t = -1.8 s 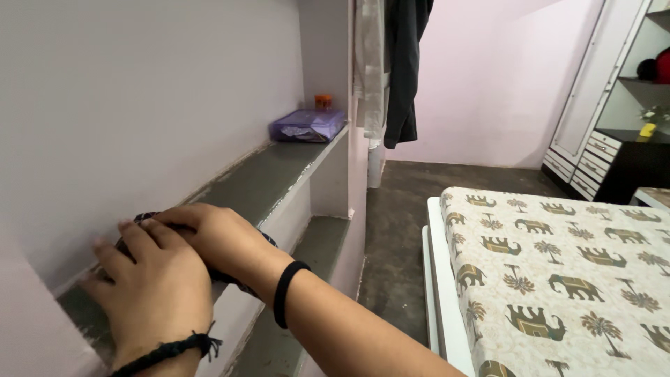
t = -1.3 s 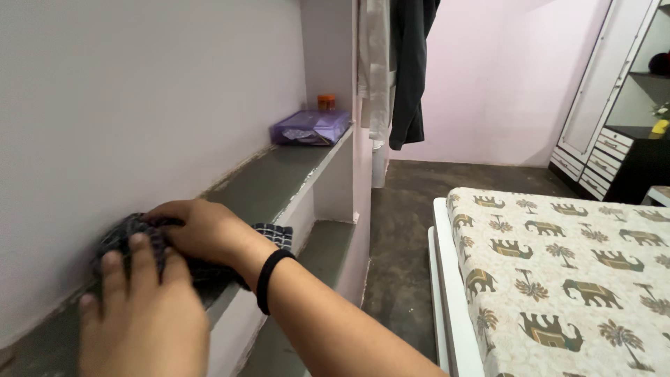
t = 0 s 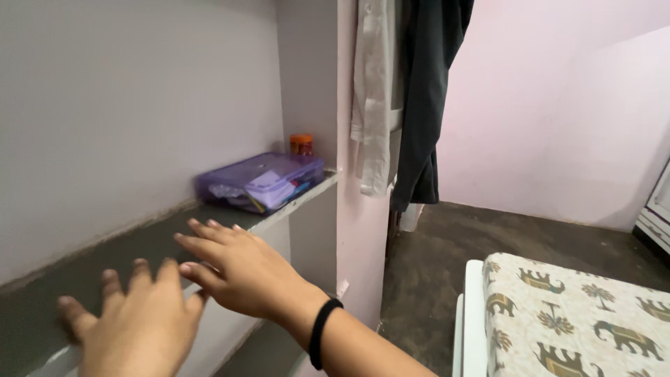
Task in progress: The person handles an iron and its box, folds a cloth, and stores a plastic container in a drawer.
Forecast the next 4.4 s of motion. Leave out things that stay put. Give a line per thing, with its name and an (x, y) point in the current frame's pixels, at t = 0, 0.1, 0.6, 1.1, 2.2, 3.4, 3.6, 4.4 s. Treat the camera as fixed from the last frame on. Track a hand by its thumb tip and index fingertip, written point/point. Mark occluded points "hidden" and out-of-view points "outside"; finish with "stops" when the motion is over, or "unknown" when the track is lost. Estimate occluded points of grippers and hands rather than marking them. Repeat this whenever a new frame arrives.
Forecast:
purple plastic container: (262, 181) (262, 181) (262, 181) (262, 181) (254, 188) (266, 196) (273, 191) (349, 186)
left hand: (201, 288)/(165, 261) (216, 278)/(191, 247) (257, 199)/(228, 167) (271, 194)/(243, 175) (256, 227)/(235, 202) (263, 244)/(248, 215) (273, 220)/(249, 192) (319, 183)/(294, 177)
right hand: (185, 270)/(179, 238) (211, 260)/(203, 236) (265, 186)/(252, 176) (279, 166)/(271, 161) (305, 206)/(292, 164) (333, 156)/(318, 172) (339, 152)/(325, 169) (420, 147)/(404, 163)

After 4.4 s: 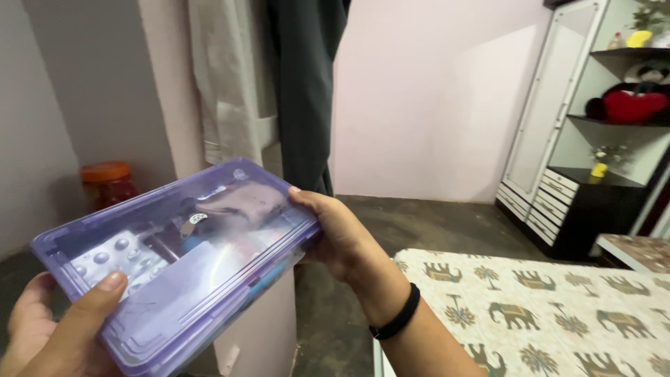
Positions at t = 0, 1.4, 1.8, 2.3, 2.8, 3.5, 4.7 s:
purple plastic container: (183, 262) (390, 185) (409, 162) (392, 139) (376, 132) (387, 119) (431, 116)
left hand: (114, 274)/(72, 258) (365, 173)/(353, 168) (382, 151)/(380, 151) (369, 132)/(368, 135) (356, 129)/(358, 130) (371, 117)/(372, 118) (421, 110)/(423, 115)
right hand: (294, 187)/(276, 210) (463, 176)/(446, 185) (466, 160)/(449, 170) (435, 139)/(423, 148) (410, 131)/(402, 139) (415, 116)/(410, 122) (450, 119)/(447, 121)

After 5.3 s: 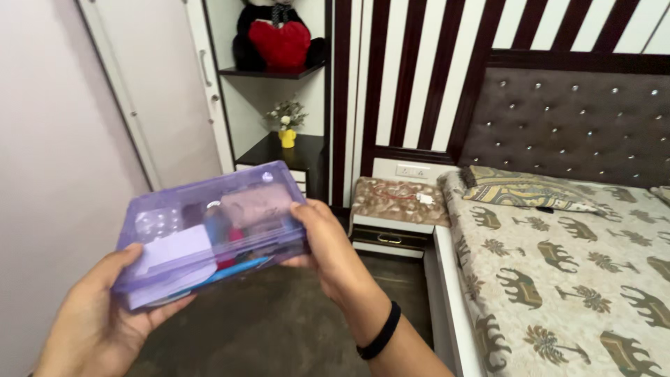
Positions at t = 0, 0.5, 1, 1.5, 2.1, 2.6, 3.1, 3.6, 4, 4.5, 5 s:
purple plastic container: (211, 232) (223, 177) (245, 166) (277, 141) (287, 142) (304, 149) (292, 173) (291, 197) (290, 205) stops
left hand: (131, 245)/(156, 245) (172, 174)/(193, 179) (207, 146)/(217, 152) (243, 121)/(257, 132) (266, 137)/(272, 144) (277, 146)/(282, 147) (273, 166)/(276, 171) (271, 198)/(272, 200) (277, 218)/(279, 216) (270, 223)/(275, 215) (264, 223)/(272, 222)
right hand: (298, 205)/(286, 208) (276, 144)/(288, 153) (246, 120)/(258, 143) (301, 114)/(294, 134) (301, 132)/(303, 144) (306, 150)/(313, 160) (292, 175)/(299, 184) (288, 199)/(296, 208) (287, 208)/(296, 217) stops

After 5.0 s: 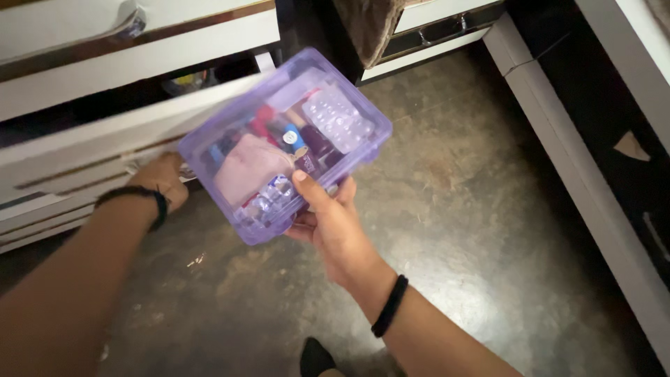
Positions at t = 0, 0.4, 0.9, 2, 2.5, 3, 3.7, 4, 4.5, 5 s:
purple plastic container: (285, 145) (330, 182) (321, 167) (265, 114) (302, 60) (329, 84) (312, 91) (310, 100) (290, 88) (326, 109)
white striped drawer without lock: (147, 155) (164, 197) (173, 238) (197, 272) (194, 278) (167, 248) (103, 145) (153, 82) outside outside
white striped drawer with lock: (84, 37) (84, 37) (84, 37) (84, 37) (84, 37) (84, 37) (84, 37) (84, 37) outside (14, 46)
left hand: (174, 182)/(185, 156) (191, 226)/(199, 188) (206, 274)/(210, 231) (157, 257)/(161, 231) (210, 277)/(206, 247) (198, 241)/(183, 210) (153, 182)/(178, 148) (153, 141)/(154, 104) (121, 90)/(100, 30) (134, 132)/(118, 99)
right hand: (303, 175)/(322, 167) (345, 216)/(358, 204) (348, 212)/(363, 187) (284, 142)/(313, 140) (325, 85)/(346, 102) (352, 104)/(368, 112) (331, 112)/(357, 119) (331, 118)/(352, 125) (314, 104)/(338, 113) (350, 131)/(367, 130)

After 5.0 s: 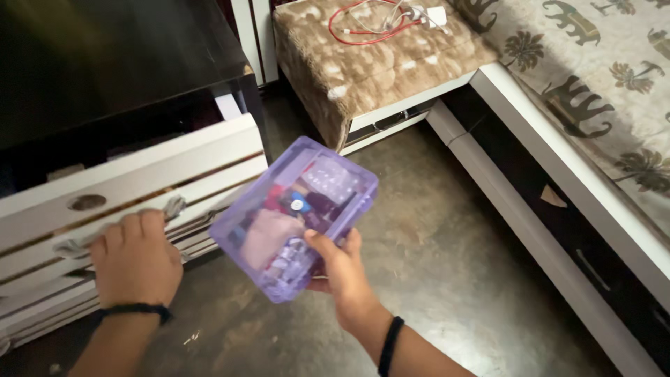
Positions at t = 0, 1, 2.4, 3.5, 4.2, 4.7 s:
purple plastic container: (295, 218) (394, 216) (196, 220) (4, 280) (42, 287) (66, 261)
white striped drawer with lock: (120, 220) (89, 339) (135, 311) stops
left hand: (162, 242)/(153, 220) (191, 256)/(172, 262) (172, 338)/(181, 343) outside outside outside
right hand: (311, 234)/(326, 226) (438, 205)/(429, 191) (262, 222)/(275, 195) (99, 273)/(130, 235) (95, 281)/(138, 243) (119, 238)/(157, 215)

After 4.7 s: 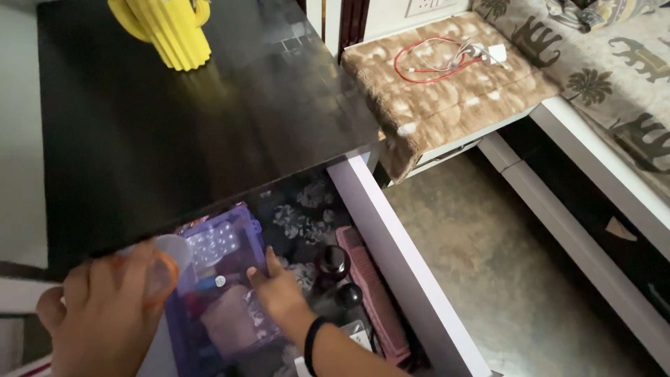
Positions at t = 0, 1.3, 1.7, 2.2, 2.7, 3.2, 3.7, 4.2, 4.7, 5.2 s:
purple plastic container: (222, 291) (227, 289) (223, 293) (227, 269) stops
small clear jar with orange lid: (159, 267) (231, 291) (245, 291) (212, 262) (194, 252) (197, 244) (182, 227) (199, 226) (204, 226) (204, 226)
left hand: (150, 296)/(137, 249) (207, 302)/(177, 232) (260, 346)/(264, 280) (253, 327)/(224, 250) (253, 315)/(207, 243) (206, 272)/(152, 234) (155, 232)/(152, 233) (187, 253)/(164, 246) (240, 332)/(218, 276) (287, 364)/(260, 325)
right hand: (248, 270)/(270, 247) (283, 340)/(298, 300) (290, 344)/(291, 289) (294, 351)/(280, 289) (286, 349)/(268, 298) (281, 345)/(261, 305) (287, 350)/(265, 306) (290, 345)/(267, 301) (315, 365)/(296, 327) outside/(337, 372)

